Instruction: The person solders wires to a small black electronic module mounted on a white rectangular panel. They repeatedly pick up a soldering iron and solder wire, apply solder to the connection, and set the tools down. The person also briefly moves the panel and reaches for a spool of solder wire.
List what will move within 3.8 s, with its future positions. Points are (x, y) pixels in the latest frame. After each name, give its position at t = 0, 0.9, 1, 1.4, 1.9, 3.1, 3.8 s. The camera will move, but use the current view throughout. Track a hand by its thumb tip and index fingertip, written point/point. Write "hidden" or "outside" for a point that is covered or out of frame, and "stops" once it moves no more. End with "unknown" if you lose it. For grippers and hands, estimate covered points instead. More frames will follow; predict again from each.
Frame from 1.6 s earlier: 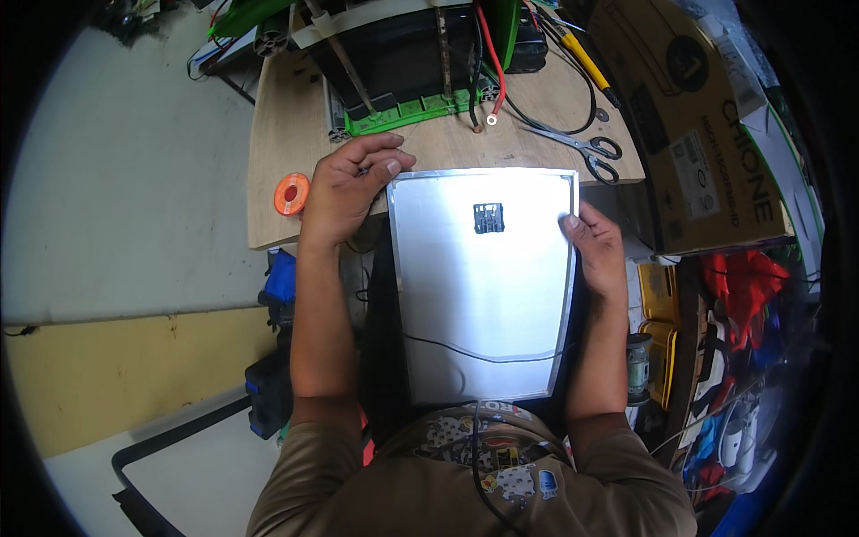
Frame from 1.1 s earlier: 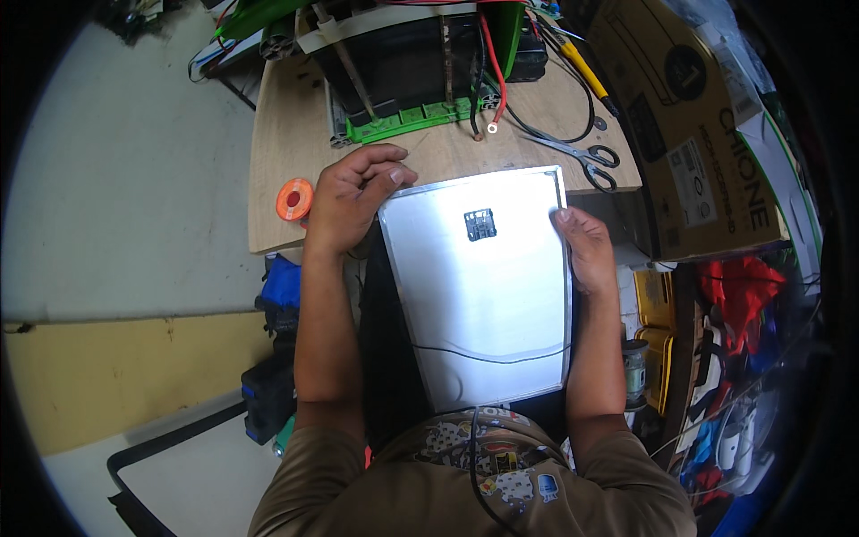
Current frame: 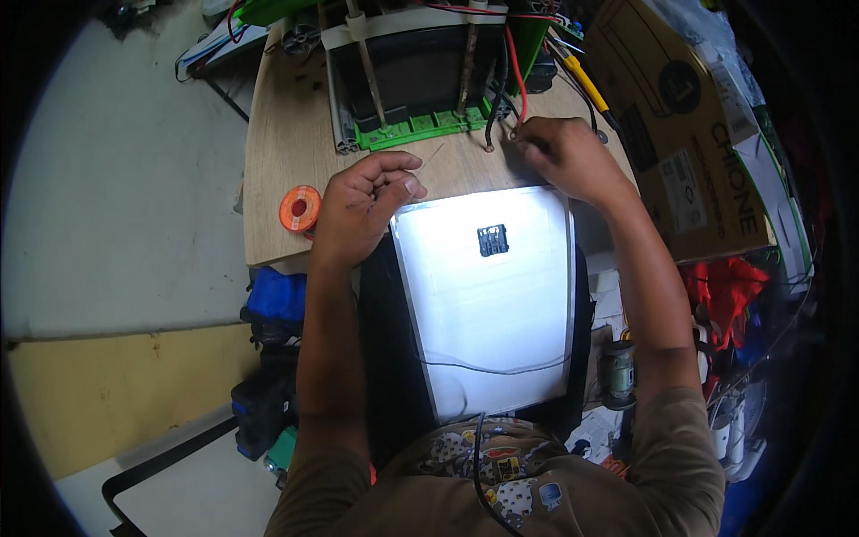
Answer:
strand of solder wire: (429, 158) (432, 180) stops
left hand: (410, 182)/(416, 167) (420, 185)/(418, 177) (423, 189)/(419, 179) (419, 191)/(415, 179) (420, 199)/(413, 174) (426, 205)/(419, 176) (425, 206)/(418, 176)
right hand: (530, 147)/(527, 138) (560, 239)/(550, 241) (553, 243)/(543, 242) (554, 243)/(542, 240) (557, 241)/(546, 239) stops

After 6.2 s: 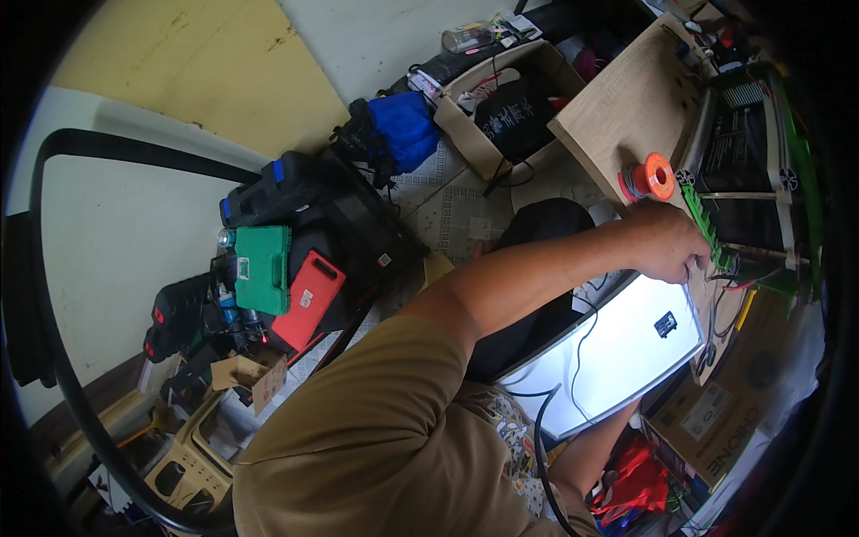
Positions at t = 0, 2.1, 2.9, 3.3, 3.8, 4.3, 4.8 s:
white rectangular panel with black module: (617, 353) (612, 347) (607, 342) (591, 325) (626, 344) (708, 432) (770, 439)
strand of solder wire: hidden (668, 281) (681, 265) (669, 244) hidden hidden hidden
left hand: (681, 275)/(694, 265) (672, 269)/(683, 255) (665, 261)/(678, 249) (658, 240)/(667, 229) (655, 183)/(656, 177) (650, 151)/(649, 147) (658, 166)/(654, 155)

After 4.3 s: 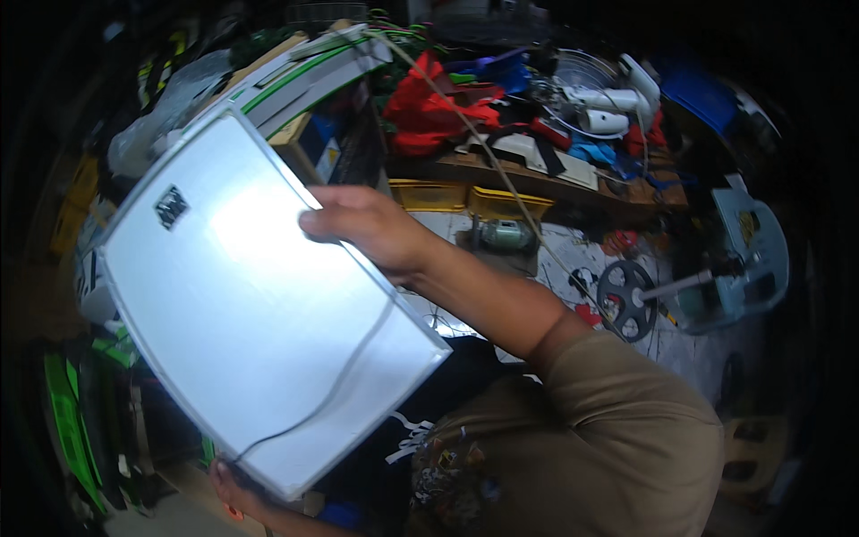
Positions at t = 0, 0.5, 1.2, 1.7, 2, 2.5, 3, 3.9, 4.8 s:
white rectangular panel with black module: (262, 302) (194, 130) (233, 97) (249, 93) stops
left hand: (221, 466)/(219, 458) (222, 456)/(218, 449) (241, 456)/(234, 451) (246, 455)/(239, 451) (247, 455)/(239, 451) (246, 455)/(238, 451) (228, 453)/(221, 449) (208, 441)/(199, 437) (207, 438)/(201, 432)
right hand: (300, 221)/(275, 221) (246, 40)/(244, 53) (267, 44)/(279, 46) (290, 35)/(296, 36) (296, 27)/(292, 26) (292, 32)/(291, 30) (431, 123)/(420, 104) (619, 219)/(613, 215) (611, 217)/(605, 212)

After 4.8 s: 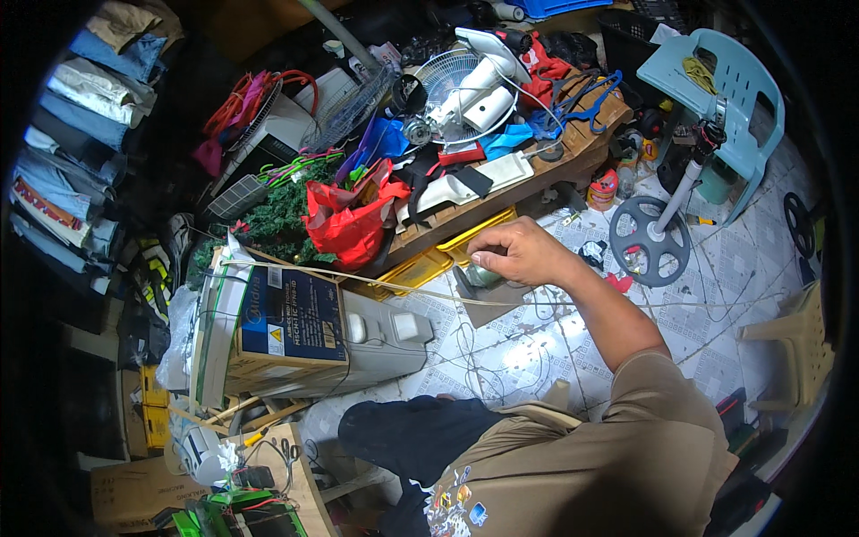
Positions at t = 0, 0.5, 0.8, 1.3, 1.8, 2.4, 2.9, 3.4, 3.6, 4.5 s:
white rectangular panel with black module: (208, 322) (208, 322) (208, 322) (208, 322) (208, 322) (208, 322) (208, 322) (208, 322) (208, 327) (236, 411)
left hand: (307, 535)/(303, 533) outside/(304, 536) outside outside outside outside outside outside outside outside/(323, 536)
right hand: (477, 260)/(476, 252) (473, 264)/(471, 256) (472, 266)/(469, 258) (468, 273)/(465, 266) (455, 289)/(453, 279) (364, 408)/(363, 401) (338, 446)/(337, 441) (222, 291)/(235, 309) (207, 284)/(223, 312) (252, 377)/(257, 383)

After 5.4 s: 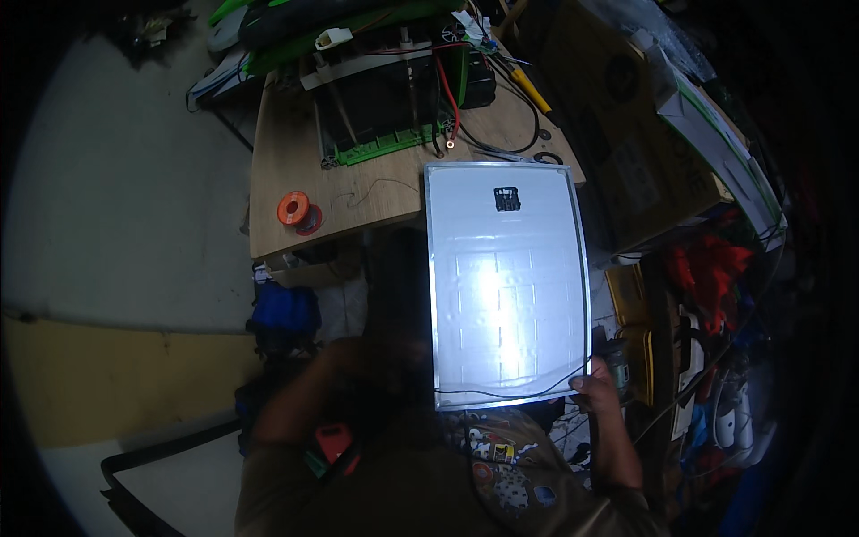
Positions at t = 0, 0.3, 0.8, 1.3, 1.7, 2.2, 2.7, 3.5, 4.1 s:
white rectangular panel with black module: (509, 285) (495, 282) (483, 286) (479, 269) stops
thin black cable: (510, 396) (510, 396) (493, 388) (491, 348) (499, 338) (490, 335) (490, 332) (489, 334) (497, 337)
left hand: (406, 379)/(427, 359) (391, 418)/(400, 402) (400, 405)/(404, 395) (451, 381)/(461, 369) (484, 370)/(492, 365) (469, 301)/(474, 279) (467, 277)/(467, 274) (471, 290)/(473, 287) (476, 292)/(472, 284)
right hand: (576, 383)/(560, 368) (556, 379)/(542, 372) (540, 373)/(543, 372) (573, 319)/(572, 309) (505, 297)/(491, 274) (502, 284)/(492, 278) (508, 274)/(503, 261) (490, 284)/(488, 280) (493, 280)/(492, 281)

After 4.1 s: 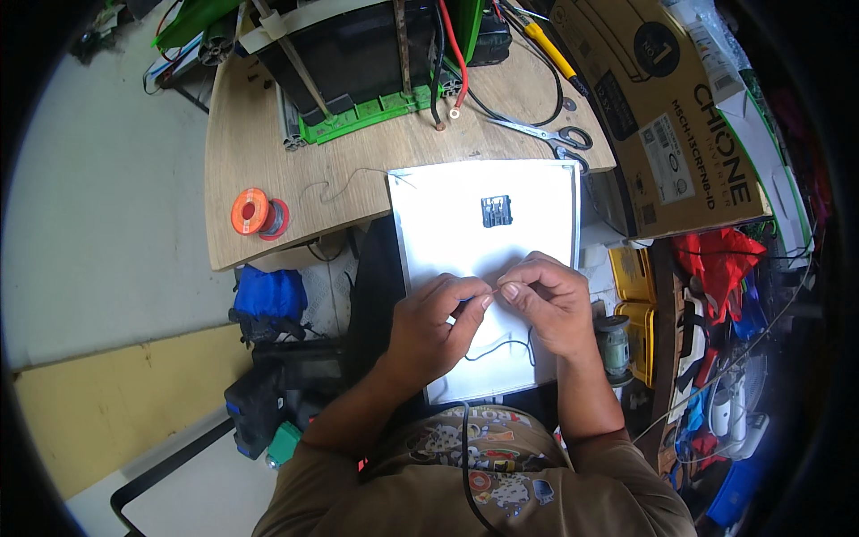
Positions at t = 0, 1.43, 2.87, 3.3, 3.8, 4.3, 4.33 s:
right hand: (506, 289)/(504, 288) (512, 270)/(508, 271) (514, 276)/(504, 272) (518, 268)/(510, 269) (512, 274)/(506, 271) (517, 273)/(510, 271) (519, 271)/(511, 271)

